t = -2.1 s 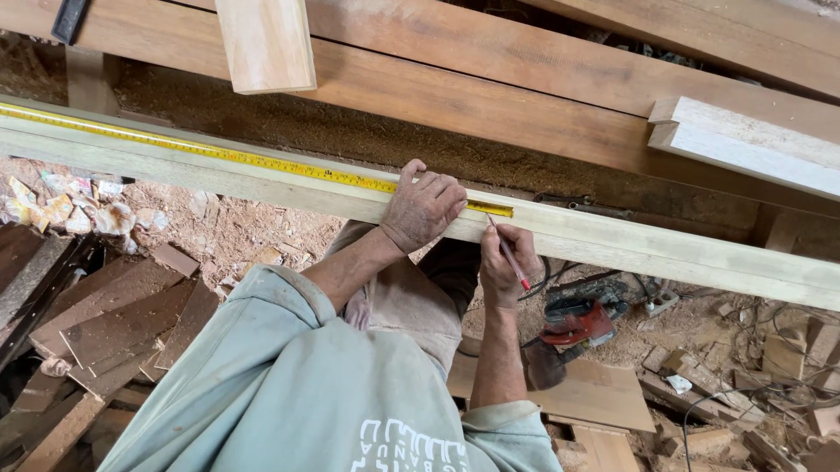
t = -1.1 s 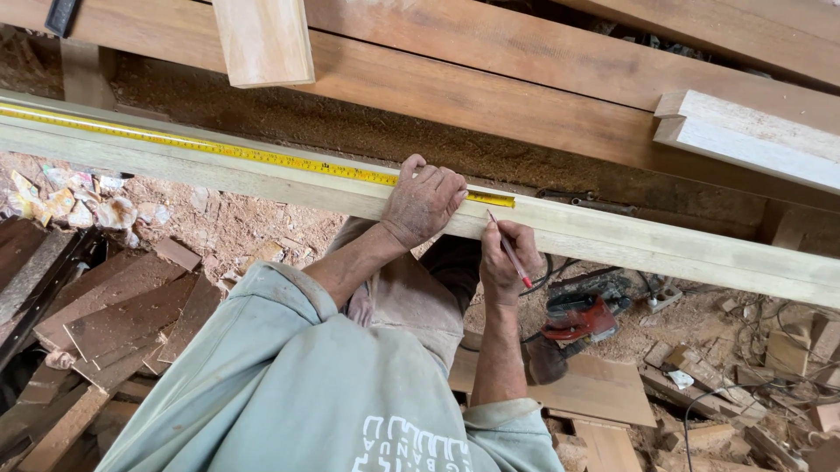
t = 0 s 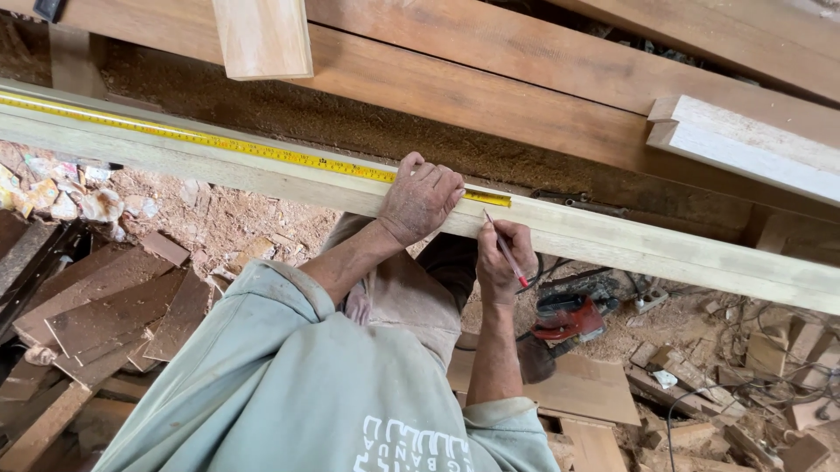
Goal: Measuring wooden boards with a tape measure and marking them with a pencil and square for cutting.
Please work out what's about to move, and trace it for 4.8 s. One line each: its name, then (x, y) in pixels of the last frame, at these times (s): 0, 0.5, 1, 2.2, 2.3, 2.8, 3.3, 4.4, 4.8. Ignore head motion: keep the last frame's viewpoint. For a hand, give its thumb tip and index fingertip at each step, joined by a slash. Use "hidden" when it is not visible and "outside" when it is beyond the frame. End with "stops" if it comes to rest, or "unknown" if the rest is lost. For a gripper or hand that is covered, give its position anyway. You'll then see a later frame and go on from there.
yellow measuring tape strip: (249, 148) (241, 150) (254, 213) (660, 245) (658, 244) (648, 244) stops
red-tipped pencil: (507, 250) (531, 257) (582, 290) (749, 252) (739, 248) (728, 245) (729, 246) (736, 243) (737, 243)
left hand: (465, 189)/(455, 187) (468, 199)/(458, 195) (426, 248)/(410, 238) (491, 208)/(488, 196) (491, 208)/(487, 197) (480, 205)/(480, 201) stops
right hand: (493, 223)/(497, 222) (523, 233)/(513, 230) (579, 295)/(580, 283) (734, 261)/(748, 260) (728, 256)/(740, 258) (716, 255)/(727, 252) stops

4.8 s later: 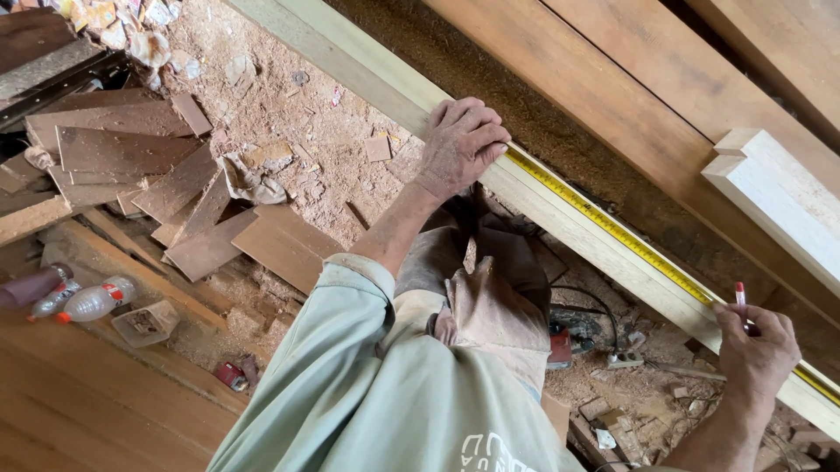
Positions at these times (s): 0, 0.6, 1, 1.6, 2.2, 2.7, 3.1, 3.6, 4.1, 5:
yellow measuring tape strip: (650, 254) (649, 253) (648, 253) (648, 254) (653, 257) (641, 247) (666, 263) (710, 299) (794, 349) (743, 332)
red-tipped pencil: (742, 302) (743, 300) (744, 299) (745, 299) (746, 302) (720, 288) (739, 302) outside outside outside
left hand: (509, 141)/(505, 140) (507, 142)/(504, 141) (506, 138)/(503, 140) (507, 139)/(502, 142) (510, 142)/(506, 143) (497, 132)/(491, 126) (499, 133)/(489, 106) unknown
right hand: (718, 310)/(732, 308) (718, 312)/(730, 310) (720, 311)/(731, 310) (719, 311)/(731, 310) (720, 309)/(733, 309) (702, 295)/(709, 298) (732, 311)/(739, 313) outside outside outside

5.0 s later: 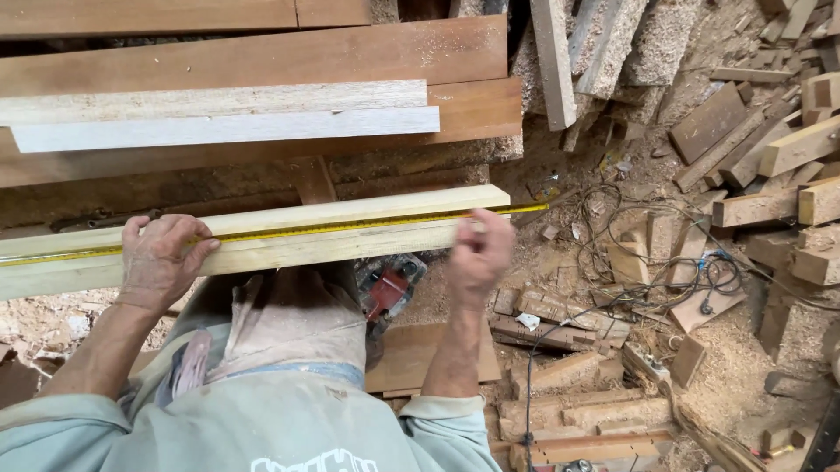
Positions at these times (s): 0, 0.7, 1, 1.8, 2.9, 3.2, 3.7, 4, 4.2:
yellow measuring tape strip: (262, 235) (287, 228) (290, 228) (303, 225) (287, 230) stops
red-tipped pencil: (478, 227) (548, 211) (552, 211) (553, 206) (553, 253) (545, 249) (538, 248) stops
right hand: (465, 221)/(470, 212) (523, 210)/(529, 204) (522, 210)/(530, 210) (524, 207)/(531, 211) (576, 251)/(537, 224) (528, 229)/(532, 222) (521, 226)/(525, 220) stops

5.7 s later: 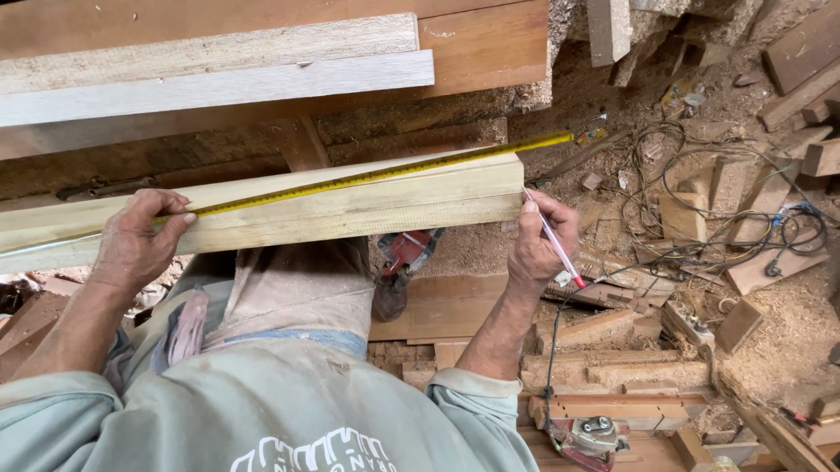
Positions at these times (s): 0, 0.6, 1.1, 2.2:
yellow measuring tape strip: (282, 195) (282, 196) (283, 195) (251, 203)
red-tipped pencil: (554, 239) (554, 239) (554, 239) (366, 224)
left hand: (189, 215)/(180, 215) (191, 217)/(180, 218) (192, 217)/(181, 216) (172, 224)/(164, 228)
right hand: (532, 205)/(539, 199) (532, 207)/(540, 201) (533, 207)/(540, 202) (362, 212)/(369, 189)

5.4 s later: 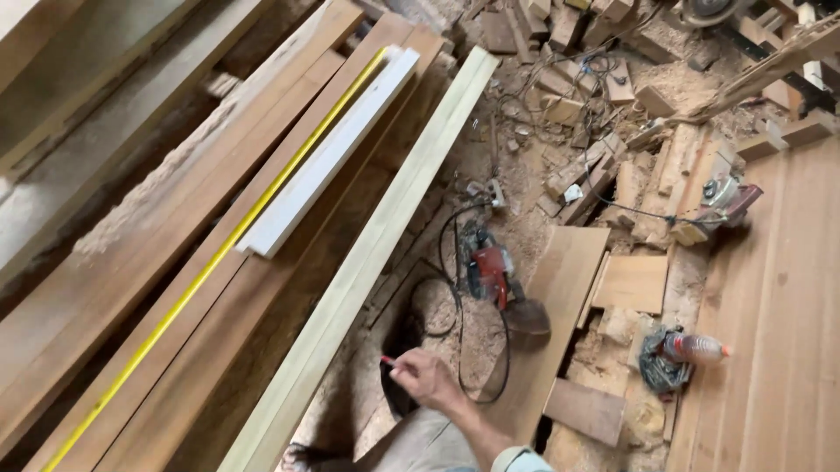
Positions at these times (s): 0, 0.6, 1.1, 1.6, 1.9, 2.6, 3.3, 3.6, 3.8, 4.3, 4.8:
red-tipped pencil: (392, 363) (515, 254) (567, 301) (570, 331) (582, 173) (511, 80) (511, 63) (510, 58) stops
metal try square: hidden (508, 192) (577, 250) (562, 282) (585, 90) outside outside stops
right hand: (396, 370)/(397, 372) (509, 265)/(488, 256) (551, 302)/(549, 306) (555, 327)/(549, 330) (565, 178)/(565, 176) (507, 92)/(503, 90) (507, 75)/(504, 69) (509, 70)/(504, 65) stops

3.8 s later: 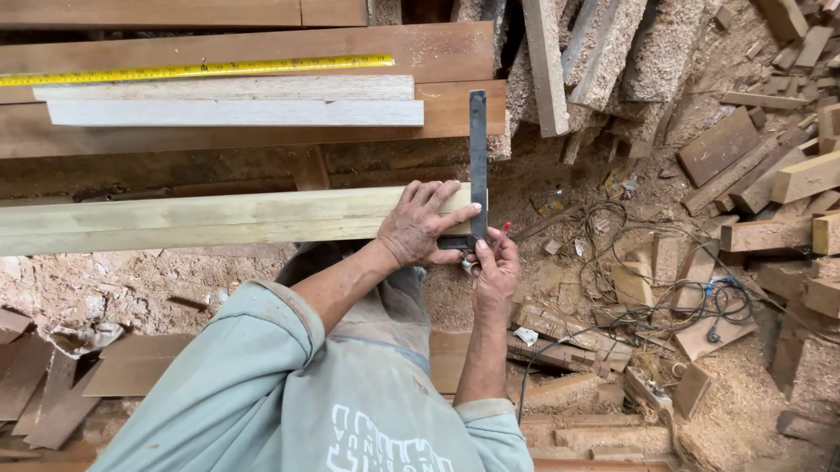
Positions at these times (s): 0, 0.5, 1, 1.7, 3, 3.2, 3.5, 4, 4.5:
red-tipped pencil: (503, 235) (500, 236) (499, 232) (499, 231) (530, 244) (525, 245) (522, 243) (521, 241) (523, 233)
right hand: (481, 242)/(492, 230) (480, 240)/(492, 227) (479, 241)/(493, 226) (479, 242)/(493, 225) (524, 225)/(516, 215) (511, 225)/(511, 215) (504, 223)/(506, 215) (502, 220)/(503, 213) (502, 214)/(503, 206)

